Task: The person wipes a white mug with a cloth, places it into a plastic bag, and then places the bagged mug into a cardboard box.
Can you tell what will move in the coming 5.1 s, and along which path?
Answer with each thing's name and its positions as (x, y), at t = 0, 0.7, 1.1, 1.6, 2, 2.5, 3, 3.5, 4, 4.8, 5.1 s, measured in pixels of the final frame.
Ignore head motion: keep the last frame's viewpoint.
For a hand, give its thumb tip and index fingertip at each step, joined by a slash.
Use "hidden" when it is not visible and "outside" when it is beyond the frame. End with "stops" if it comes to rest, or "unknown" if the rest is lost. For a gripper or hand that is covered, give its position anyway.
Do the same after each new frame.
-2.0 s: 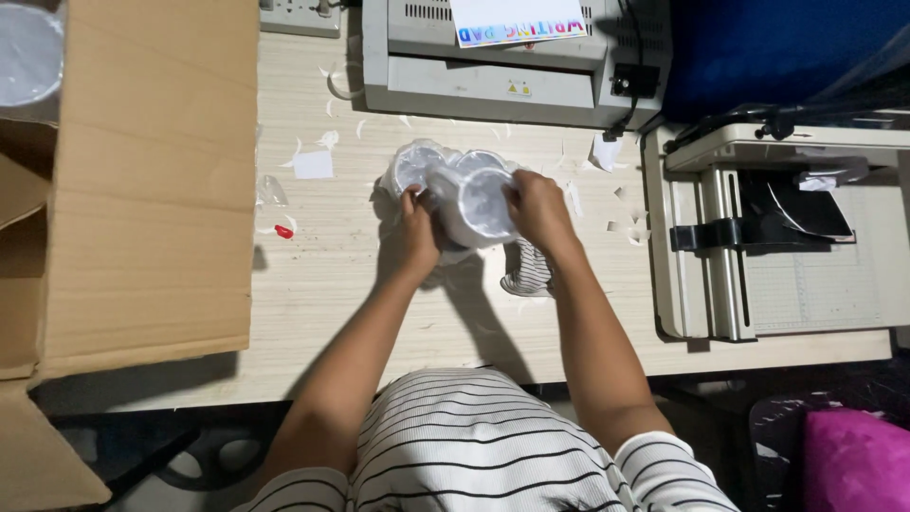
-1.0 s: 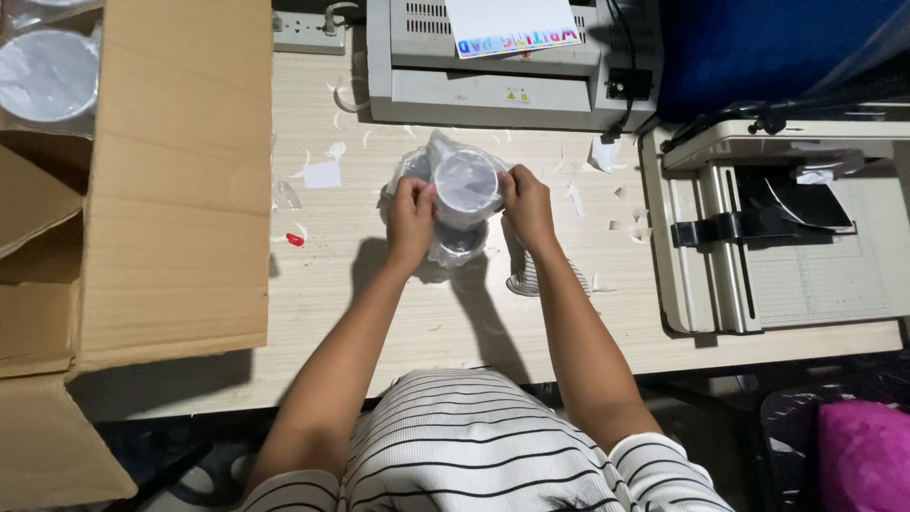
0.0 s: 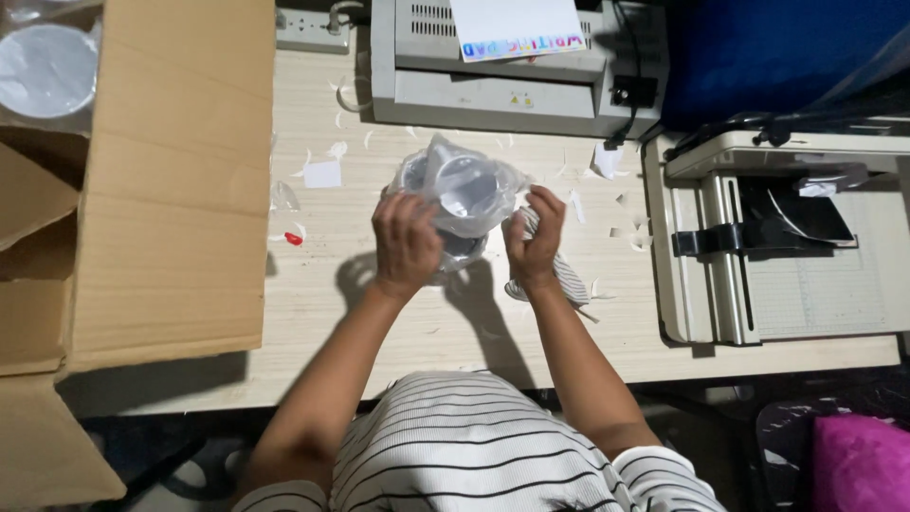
white ceramic mug: (465, 195) (465, 195) (460, 196) (461, 197) (460, 195) (460, 195) (461, 193) (530, 178) (517, 205) (460, 204) (462, 202)
clear plastic bag: (468, 191) (466, 190) (459, 187) (456, 201) (458, 211) (457, 224) (444, 221) (441, 148) (433, 147) stops
striped cloth: (549, 270) (549, 270) (549, 270) (549, 270) (549, 270) (549, 270) (549, 270) (549, 270) (549, 270) (525, 245) (578, 225)
left hand: (422, 220)/(425, 199) (433, 229)/(427, 209) (444, 181)/(437, 156) (426, 154)/(428, 143) (421, 200)/(416, 174) (439, 244)/(415, 210) (429, 236)/(423, 218) (408, 183)/(403, 173) (431, 221)/(411, 205) (405, 181)/(463, 185) (410, 173)/(468, 179)
right hand: (520, 209)/(529, 193) (507, 217)/(502, 204) (480, 172)/(484, 164) (477, 170)/(473, 174) (491, 196)/(495, 178) (486, 223)/(493, 204) (443, 214)/(487, 155) (535, 202)/(598, 154) (499, 234)/(569, 188) (529, 253)/(543, 236) (605, 205)/(594, 201)

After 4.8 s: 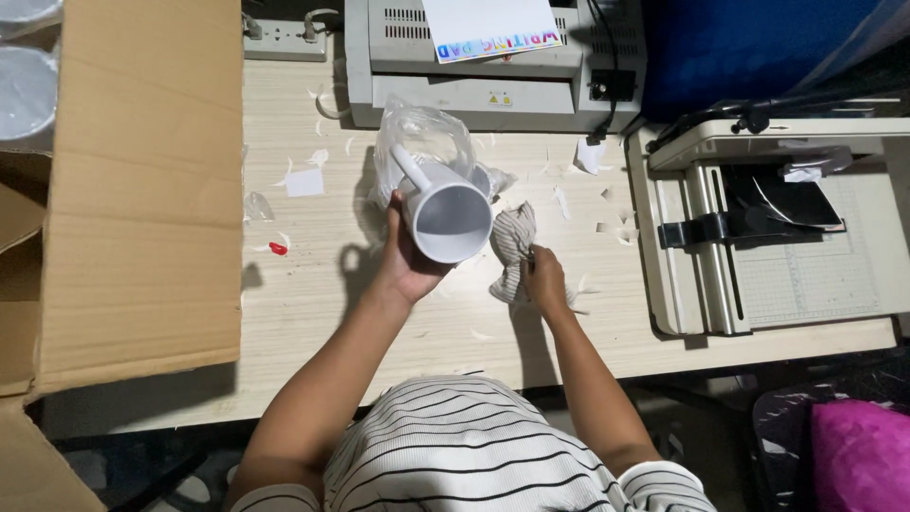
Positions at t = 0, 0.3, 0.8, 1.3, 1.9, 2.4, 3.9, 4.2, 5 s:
white ceramic mug: (446, 213) (449, 211) (459, 194) (470, 186) (470, 182) (485, 195) (468, 175) (480, 184) (482, 193)
striped cloth: (513, 252) (552, 233) (515, 211) (517, 232) (518, 230) (525, 239) (539, 212) (546, 234) (537, 233)
left hand: (389, 193)/(449, 194) (393, 185)/(453, 188) (430, 182)/(424, 176) (447, 170)/(432, 148) (459, 168)/(416, 141) (484, 184)/(433, 133) (446, 156)/(422, 141) (471, 171)/(428, 132) (455, 198)/(414, 129)
right hand: (522, 257)/(535, 240) (590, 209)/(579, 204) (434, 263)/(447, 238) (469, 254)/(453, 203) (450, 250)/(451, 206) (454, 270)/(459, 197) (446, 269)/(478, 245) (437, 277)/(442, 187) (464, 272)/(457, 195)

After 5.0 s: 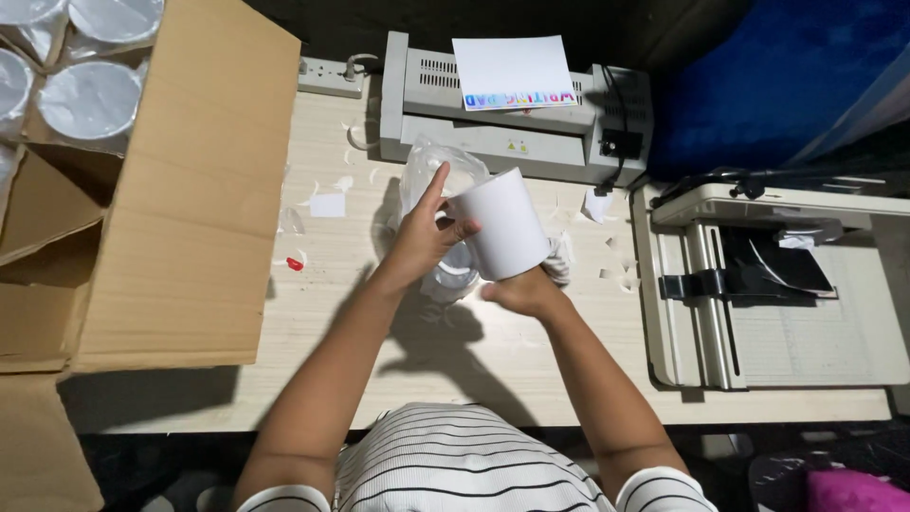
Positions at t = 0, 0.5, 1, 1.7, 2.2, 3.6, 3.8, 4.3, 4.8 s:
white ceramic mug: (500, 225) (502, 220) (475, 207) (465, 187) (467, 192) (500, 224) (495, 227) (528, 205) (501, 212)
striped cloth: (556, 260) (556, 259) (518, 256) (552, 249) (514, 223) (567, 233) (560, 246) (523, 262) (549, 254)
left hand: (478, 226)/(443, 162) (452, 219)/(435, 177) (456, 203)/(458, 187) (415, 162)/(472, 168) (432, 174)/(486, 194) (461, 229)/(441, 176) (476, 233)/(439, 169) (459, 219)/(429, 171) (500, 219)/(476, 196)
right hand: (480, 295)/(476, 225) (466, 293)/(467, 223) (458, 295)/(462, 228) (583, 245)/(570, 222) (569, 215)/(576, 194) (469, 302)/(468, 219) (471, 323)/(458, 237) (534, 228)/(519, 203) (464, 268)/(472, 221)

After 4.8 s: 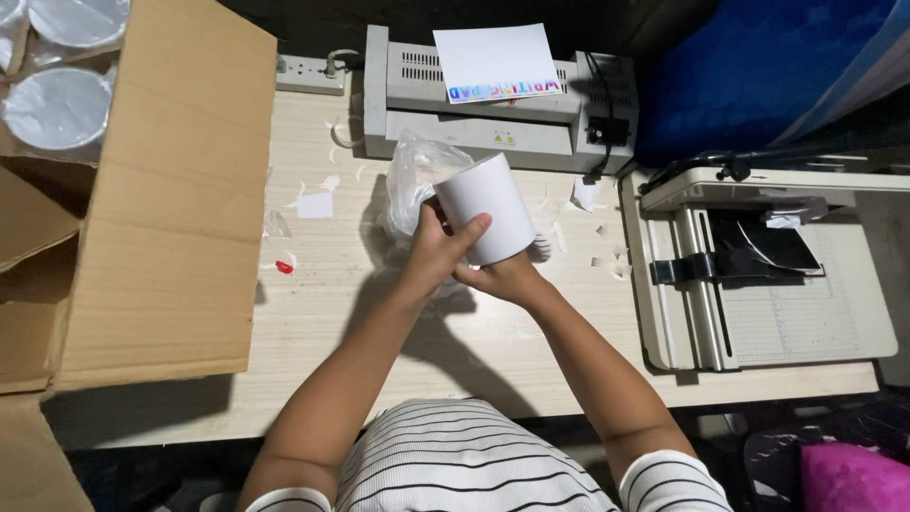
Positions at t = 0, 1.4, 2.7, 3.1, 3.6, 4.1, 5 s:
white ceramic mug: (485, 210) (492, 228) (478, 227) (469, 206) (467, 220) (499, 228) (490, 230)
striped cloth: (536, 249) (527, 245) (536, 191) (534, 207) (521, 204) (528, 242) (520, 247)
left hand: (484, 218)/(459, 195) (501, 267)/(458, 171) (474, 240)/(454, 195) (501, 241)/(423, 185) (482, 226)/(434, 172) (500, 259)/(476, 167) (483, 276)/(452, 201)
right hand: (451, 268)/(457, 220) (536, 176)/(500, 180) (524, 181)/(526, 167) (557, 169)/(529, 168) (522, 200)/(513, 188) (534, 193)/(495, 186) (538, 186)/(486, 190)

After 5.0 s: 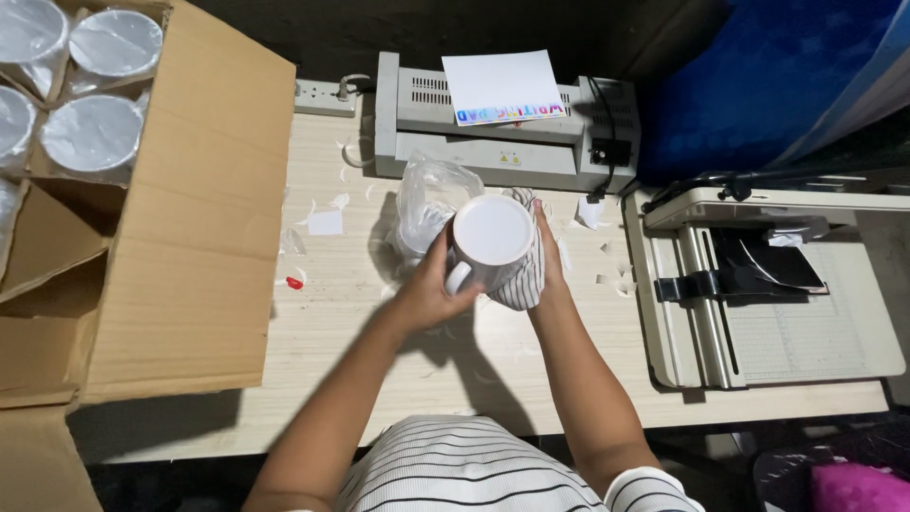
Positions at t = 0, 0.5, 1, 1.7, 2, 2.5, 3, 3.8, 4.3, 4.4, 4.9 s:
white ceramic mug: (492, 243) (473, 250) (479, 258) (481, 219) (483, 220) (479, 215) (479, 209) (465, 238) (473, 238) (477, 238) (432, 219)
striped cloth: (522, 260) (496, 206) (492, 225) (520, 247) (512, 253) (541, 199) (502, 251) (516, 261) (490, 316) (500, 317) (506, 311)
left hand: (486, 288)/(455, 214) (456, 252)/(452, 208) (452, 242)/(464, 232) (428, 217)/(449, 215) (443, 228)/(464, 224) (443, 235)/(450, 237) (426, 222)/(445, 218) (456, 242)/(444, 212) (481, 262)/(449, 208) (482, 265)/(447, 210) (412, 220)/(407, 213)
right hand: (539, 201)/(489, 204) (501, 236)/(493, 237) (492, 246)/(496, 217) (493, 209)/(484, 200) (510, 204)/(489, 198) (542, 193)/(551, 186) (492, 260)/(509, 231) (437, 289)/(439, 258) (538, 251)/(475, 231) (548, 256)/(484, 235) (488, 288)/(514, 249)

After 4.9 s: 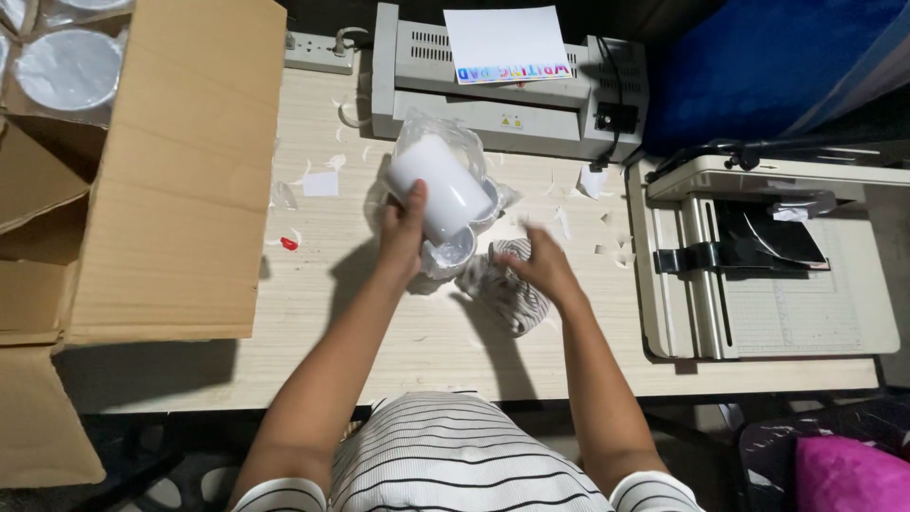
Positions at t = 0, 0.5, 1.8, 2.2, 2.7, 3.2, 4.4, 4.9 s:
white ceramic mug: (439, 188) (483, 146) (466, 180) (466, 180) (458, 178) (459, 167) (430, 170) (430, 176)
clear plastic bag: (437, 151) (429, 169) (453, 186) (464, 190) (465, 189) (475, 158) (404, 169) (397, 177)
left hand: (418, 186)/(413, 180) (424, 167)/(418, 153) (449, 212)/(424, 179) (454, 213)/(424, 180) (457, 216)/(426, 191) (474, 194)/(426, 142) (450, 196)/(443, 196) (464, 200)/(441, 201)
right hand: (494, 261)/(522, 223) (518, 144)/(514, 120) (476, 155)/(482, 154) (473, 160)/(480, 157) (466, 156)/(474, 152) (475, 136)/(488, 134) (481, 151)/(474, 156) (479, 204)/(469, 190)

